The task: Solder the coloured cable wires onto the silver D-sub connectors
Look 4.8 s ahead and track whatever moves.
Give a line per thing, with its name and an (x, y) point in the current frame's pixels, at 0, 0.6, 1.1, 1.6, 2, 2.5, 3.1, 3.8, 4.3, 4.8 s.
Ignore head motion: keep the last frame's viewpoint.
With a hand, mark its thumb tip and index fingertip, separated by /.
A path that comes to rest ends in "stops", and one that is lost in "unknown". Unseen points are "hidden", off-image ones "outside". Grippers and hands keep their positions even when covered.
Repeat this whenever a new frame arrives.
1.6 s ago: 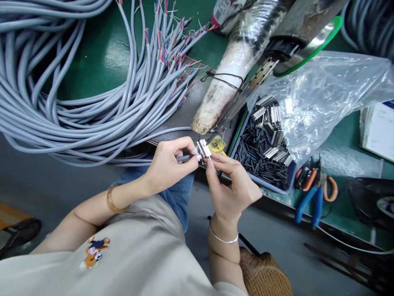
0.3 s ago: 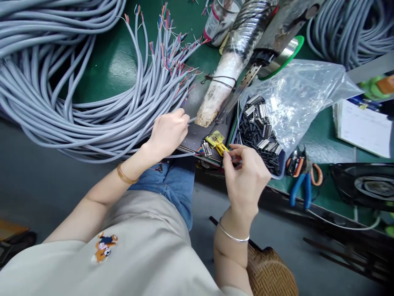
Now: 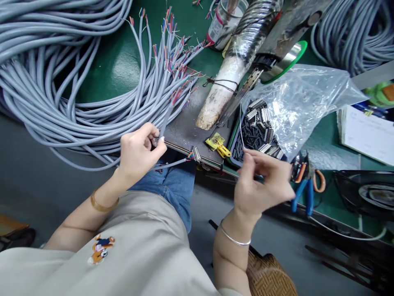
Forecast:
grey cable with coloured wire ends: (163, 130) (201, 157) (202, 155) (199, 157) (198, 155) (199, 155) (220, 177) (190, 155) (195, 157) (216, 173)
thin silver solder wire: (241, 130) (266, 151) (226, 130) (230, 133) (222, 135) (221, 138) (257, 147) (229, 134) (228, 131) (245, 149)
left hand: (160, 141)/(157, 142) (202, 159)/(200, 162) (210, 158)/(199, 155) (198, 162)/(201, 164) (204, 156)/(195, 162) (203, 158)/(196, 154) (217, 177)/(222, 177) (195, 156)/(192, 165) (199, 161)/(196, 167) (215, 177)/(214, 179)
right hand: (246, 157)/(245, 159) (348, 218)/(310, 189) (206, 154)/(202, 154) (205, 159)/(199, 156) (216, 156)/(213, 155) (215, 154)/(210, 153) (332, 201)/(304, 186) (218, 160)/(212, 158) (216, 159)/(214, 152) (275, 175)/(260, 168)

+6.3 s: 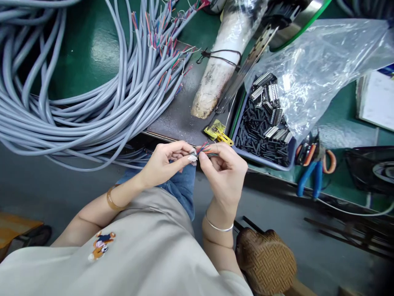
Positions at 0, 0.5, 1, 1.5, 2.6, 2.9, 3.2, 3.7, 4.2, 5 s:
grey cable with coloured wire ends: (196, 154) (197, 157) (199, 154) (198, 152) (200, 155) (201, 158) (201, 160) (200, 162) (201, 155) (202, 155)
left hand: (203, 164)/(196, 157) (198, 162)/(199, 162) (205, 162)/(196, 159) (201, 158)/(199, 156) (199, 160)/(200, 159) (199, 162)/(202, 162) (199, 164)/(201, 166) (199, 166)/(198, 167) (206, 158)/(202, 158) (212, 161)/(199, 153)
right hand: (201, 152)/(198, 154) (203, 155)/(200, 158) (201, 152)/(200, 157) (204, 152)/(203, 153) (207, 154)/(206, 156) (205, 154)/(206, 156) (205, 158)/(205, 158) stops

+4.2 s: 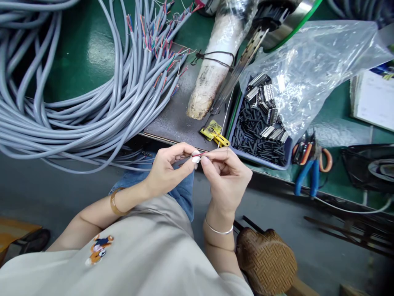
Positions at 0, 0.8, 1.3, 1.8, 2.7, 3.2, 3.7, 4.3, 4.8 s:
grey cable with coloured wire ends: (198, 155) (198, 156) (193, 156) (193, 155) (154, 167) (183, 162) (213, 176) (169, 138) (186, 146)
silver D-sub connector: hidden hidden hidden hidden hidden hidden hidden (276, 124) (270, 141)
thin silver solder wire: (225, 119) (225, 119) (224, 120) (226, 119) (242, 134) (249, 134) hidden hidden hidden
left hand: (202, 159)/(199, 158) (208, 162)/(195, 154) (197, 157)/(191, 161) (204, 164)/(191, 158) (152, 167)/(152, 168) (187, 164)/(179, 165) (212, 174)/(212, 182) (176, 140)/(167, 142) (195, 148)/(186, 151)
right hand: (201, 156)/(200, 157) (200, 157)/(199, 159) (213, 153)/(207, 155) (199, 157)/(197, 161) (311, 187)/(290, 152) (255, 179)/(252, 186) (286, 130)/(283, 134) (273, 131)/(274, 134) (272, 142)/(282, 148)

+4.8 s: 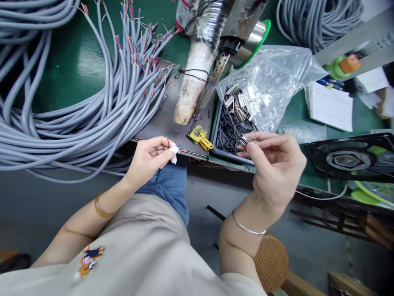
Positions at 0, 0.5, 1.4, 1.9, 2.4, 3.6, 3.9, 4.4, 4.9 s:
grey cable with coloured wire ends: (175, 149) (185, 158) (182, 152) (182, 147) (184, 140) stops
silver D-sub connector: (244, 141) (191, 154) (232, 147) (197, 142) (194, 140) (193, 138) (195, 137) (193, 139) (192, 139)
thin silver solder wire: hidden (207, 121) (219, 127) (209, 120) stops
left hand: (183, 150)/(175, 153) (195, 163)/(186, 164) (188, 154)/(180, 158) (190, 147)/(180, 153) (189, 141)/(181, 147) (188, 141)/(181, 145) (189, 139)/(181, 144) (189, 142)/(180, 147) (191, 141)/(178, 145)
right hand: (246, 142)/(254, 146) (189, 164)/(189, 166) (237, 149)/(248, 161) (202, 156)/(200, 153) (198, 151)/(202, 157) (195, 149)/(197, 152) (196, 147)/(197, 148) (196, 149)/(199, 151) (195, 149)/(199, 152)

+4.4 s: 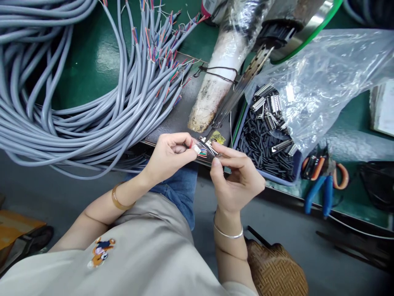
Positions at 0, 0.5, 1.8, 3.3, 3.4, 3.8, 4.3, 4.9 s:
right hand: (211, 160)/(214, 163) (210, 159)/(214, 164) (211, 159)/(213, 162) (208, 160)/(211, 164) (209, 158)/(211, 161) (209, 153)/(210, 156) (206, 156)/(207, 159) (212, 160)/(215, 160)

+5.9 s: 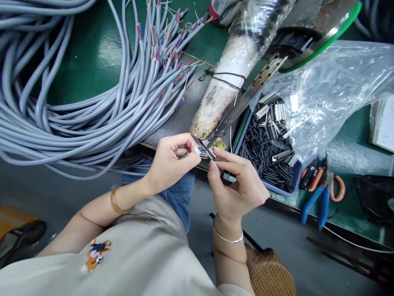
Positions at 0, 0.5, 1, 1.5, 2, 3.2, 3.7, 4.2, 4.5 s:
left hand: (201, 153)/(193, 158) (203, 154)/(192, 159) (201, 155)/(192, 159) (203, 156)/(194, 160) (202, 157)/(194, 160) (203, 162)/(192, 159) (203, 155)/(192, 155) (210, 154)/(194, 153) (209, 155)/(194, 153)

